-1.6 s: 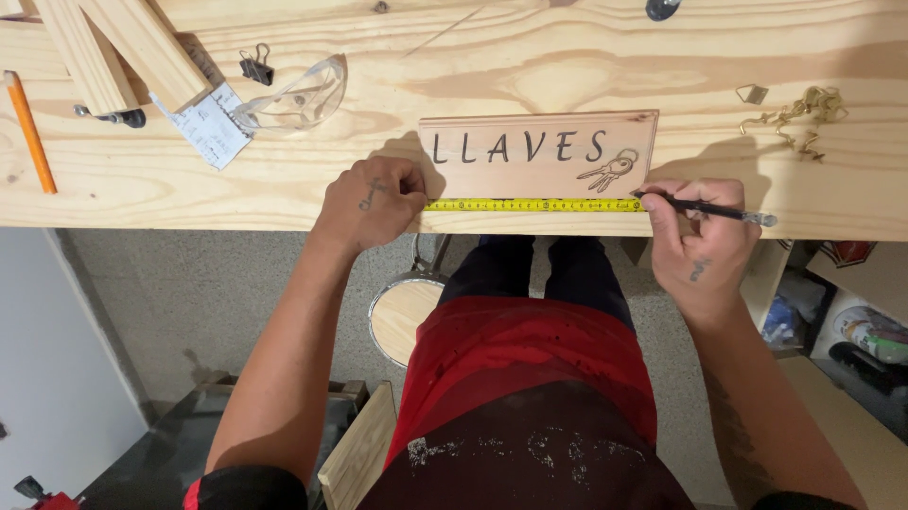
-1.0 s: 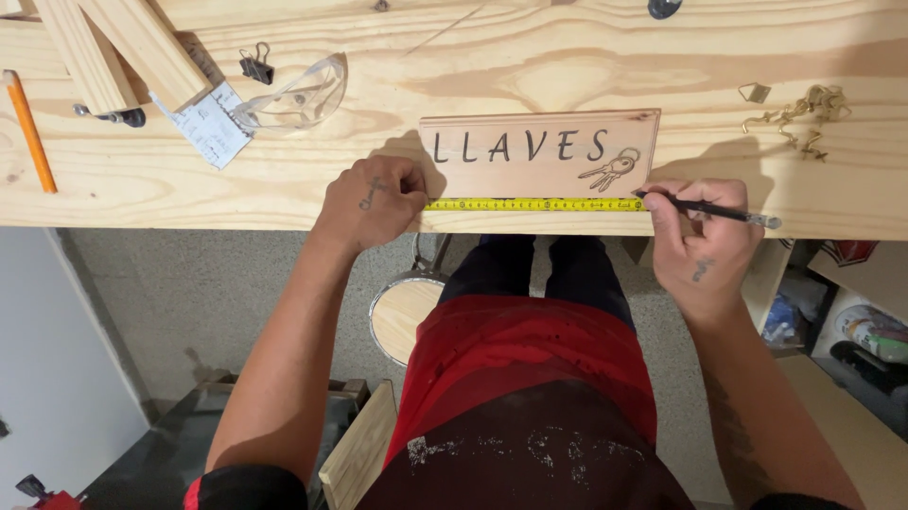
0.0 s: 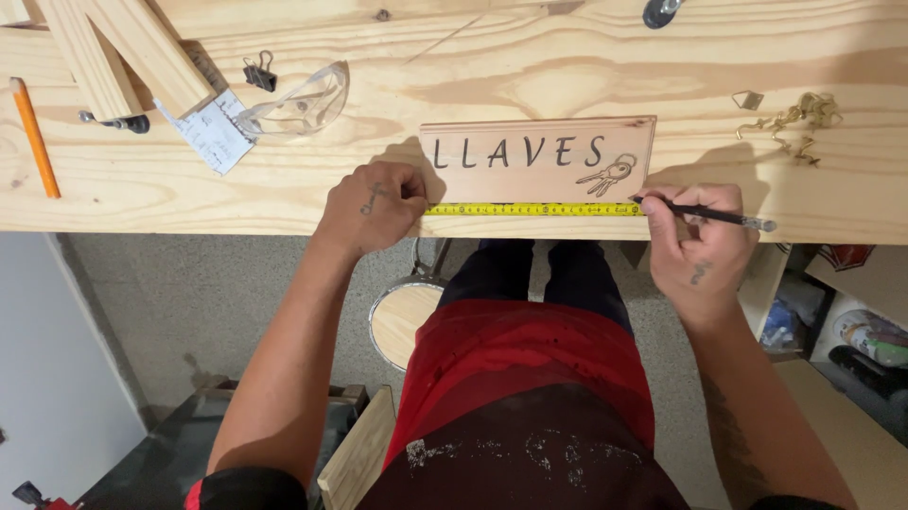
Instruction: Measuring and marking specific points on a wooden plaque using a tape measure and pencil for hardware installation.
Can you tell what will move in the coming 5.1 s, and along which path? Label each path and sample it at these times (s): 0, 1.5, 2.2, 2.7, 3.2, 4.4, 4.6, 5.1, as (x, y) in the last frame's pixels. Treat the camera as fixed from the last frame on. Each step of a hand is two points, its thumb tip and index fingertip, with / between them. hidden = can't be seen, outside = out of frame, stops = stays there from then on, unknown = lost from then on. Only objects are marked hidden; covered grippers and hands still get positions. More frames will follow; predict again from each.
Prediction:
yellow tape measure: (525, 208) (455, 209) (438, 209) stops
black pencil: (705, 213) (519, 210) (480, 189) (482, 191) stops
right hand: (649, 193)/(680, 198) (471, 202)/(482, 197) (442, 195)/(454, 186) (446, 196)/(455, 186) stops

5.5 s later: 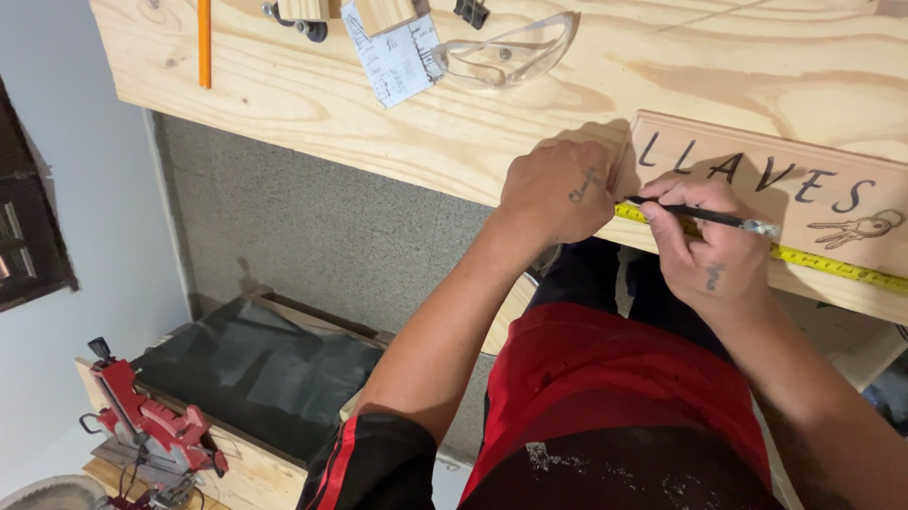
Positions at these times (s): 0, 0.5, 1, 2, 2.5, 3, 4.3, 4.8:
yellow tape measure: (631, 213) (632, 213) (631, 213) (633, 213) (633, 215) (646, 257) (822, 491) (824, 418)
black pencil: (701, 215) (701, 215) (704, 213) (704, 214) (713, 204) (781, 318) (890, 509) outside
left hand: (588, 201)/(589, 202) (592, 197)/(591, 202) (594, 196)/(595, 196) (591, 199)/(588, 205) (591, 199)/(594, 199) (606, 228)/(597, 224) (817, 473)/(802, 495) (686, 433)/(630, 370)
right hand: (646, 203)/(665, 198) (646, 203)/(665, 199) (648, 203)/(667, 198) (648, 202)/(667, 197) (653, 199)/(673, 193) (697, 288)/(701, 287) (836, 491)/(803, 478) (856, 445)/(819, 449)

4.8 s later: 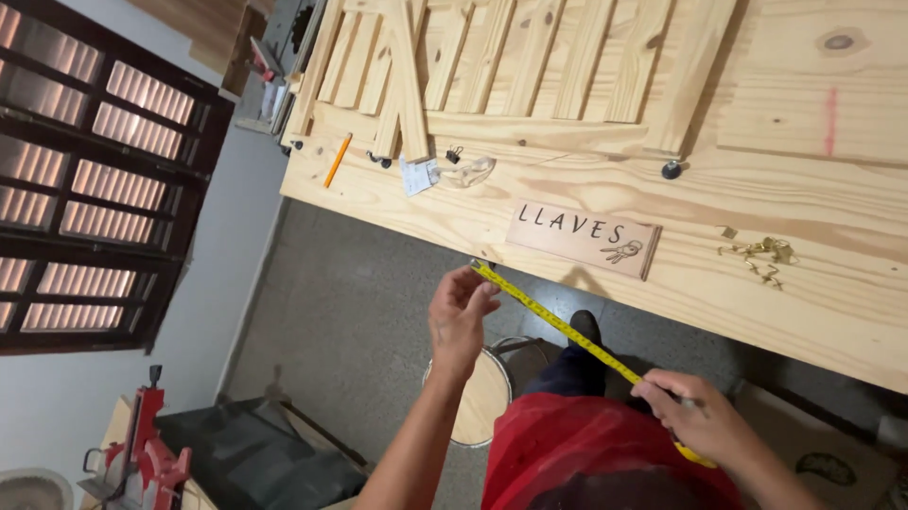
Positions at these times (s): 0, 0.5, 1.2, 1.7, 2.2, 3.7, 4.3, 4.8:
yellow tape measure: (624, 371) (608, 343) (643, 408) (672, 420) (748, 387) hidden (882, 352) (882, 352)
black pencil: (681, 401) (706, 398) hidden hidden hidden (823, 303) (633, 277) (629, 276)
left hand: (488, 286)/(473, 267) (456, 239)/(457, 236) (555, 308)/(553, 301) (625, 341)/(620, 336) (714, 363)/(728, 345) (538, 249)/(534, 245) (515, 219)/(511, 220) (513, 219)/(520, 199)
right hand: (641, 385)/(632, 406) (663, 385)/(682, 409) (616, 375)/(622, 381) (630, 390)/(652, 380) (727, 374)/(734, 356) (813, 302)/(797, 271) (624, 262)/(627, 258) (609, 255)/(620, 256)

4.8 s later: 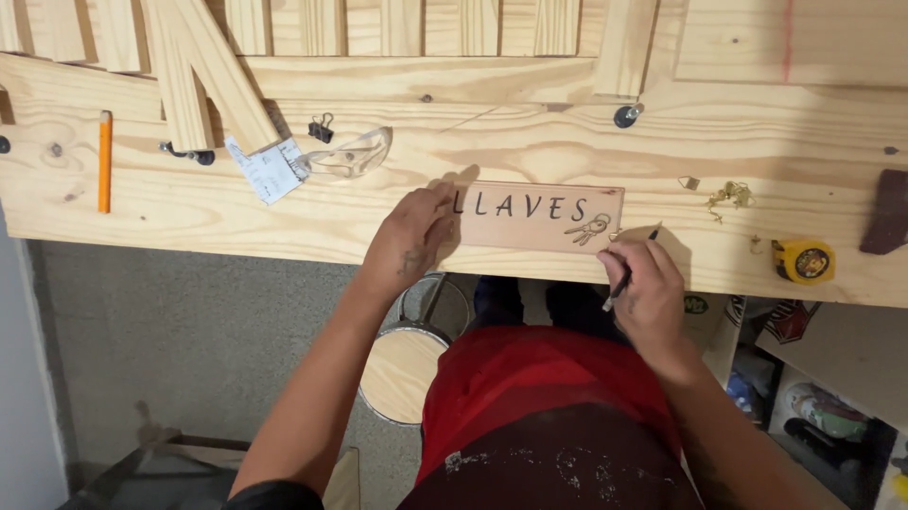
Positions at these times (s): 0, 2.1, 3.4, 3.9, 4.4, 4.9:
black pencil: (627, 276) (616, 263) (782, 229) (743, 227) (701, 278) (605, 314)
small brass screw hook: hidden hidden hidden hidden (693, 262) (611, 243)
left hand: (453, 222)/(454, 192) (490, 226)/(493, 220) (571, 252)/(577, 242) (569, 289)/(572, 280) (602, 297)/(605, 289) (548, 254)/(548, 246)
right hand: (596, 252)/(607, 249) (594, 253)/(593, 252) (766, 215)/(754, 217) (741, 205)/(739, 218) (689, 244)/(688, 250) (576, 292)/(585, 288)

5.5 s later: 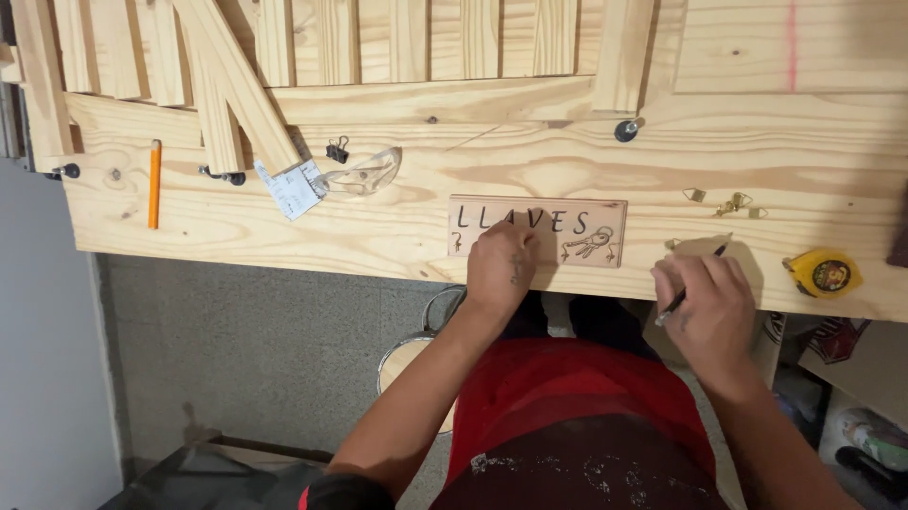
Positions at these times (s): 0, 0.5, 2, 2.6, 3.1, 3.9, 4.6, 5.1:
black pencil: (685, 290) (715, 256) stops
left hand: (523, 244)/(516, 260) (538, 268)/(548, 259) (508, 256)/(515, 253) (497, 245)/(497, 251) (499, 253)/(499, 251) (556, 266)/(572, 252) (558, 256)/(566, 261) (556, 298)/(544, 311)
right hand: (664, 277)/(664, 269) (691, 232)/(690, 232) (697, 238)/(694, 226) (697, 237)/(694, 226) (701, 240)/(702, 237) stops

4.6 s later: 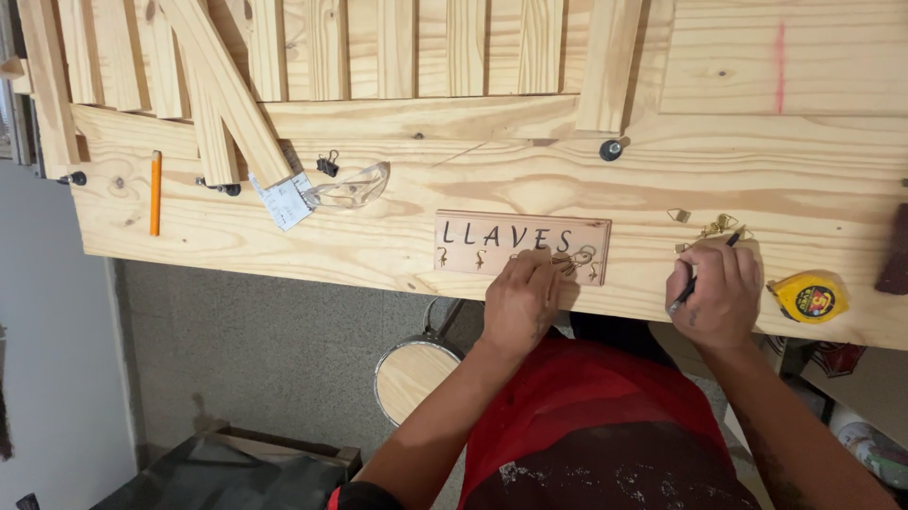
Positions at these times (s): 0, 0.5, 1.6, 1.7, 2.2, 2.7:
black pencil: (701, 276) (703, 277) (685, 406) (700, 412) hidden hidden
left hand: (542, 276)/(550, 281) (539, 317)/(527, 330) (468, 285)/(485, 266) (466, 282)/(482, 265) (466, 278)/(477, 268) (458, 324)/(460, 330)
right hand: (685, 262)/(685, 259) (686, 263)/(687, 258) (683, 389)/(683, 382) (689, 404)/(697, 391) (666, 427)/(676, 420) (672, 417)/(678, 407)

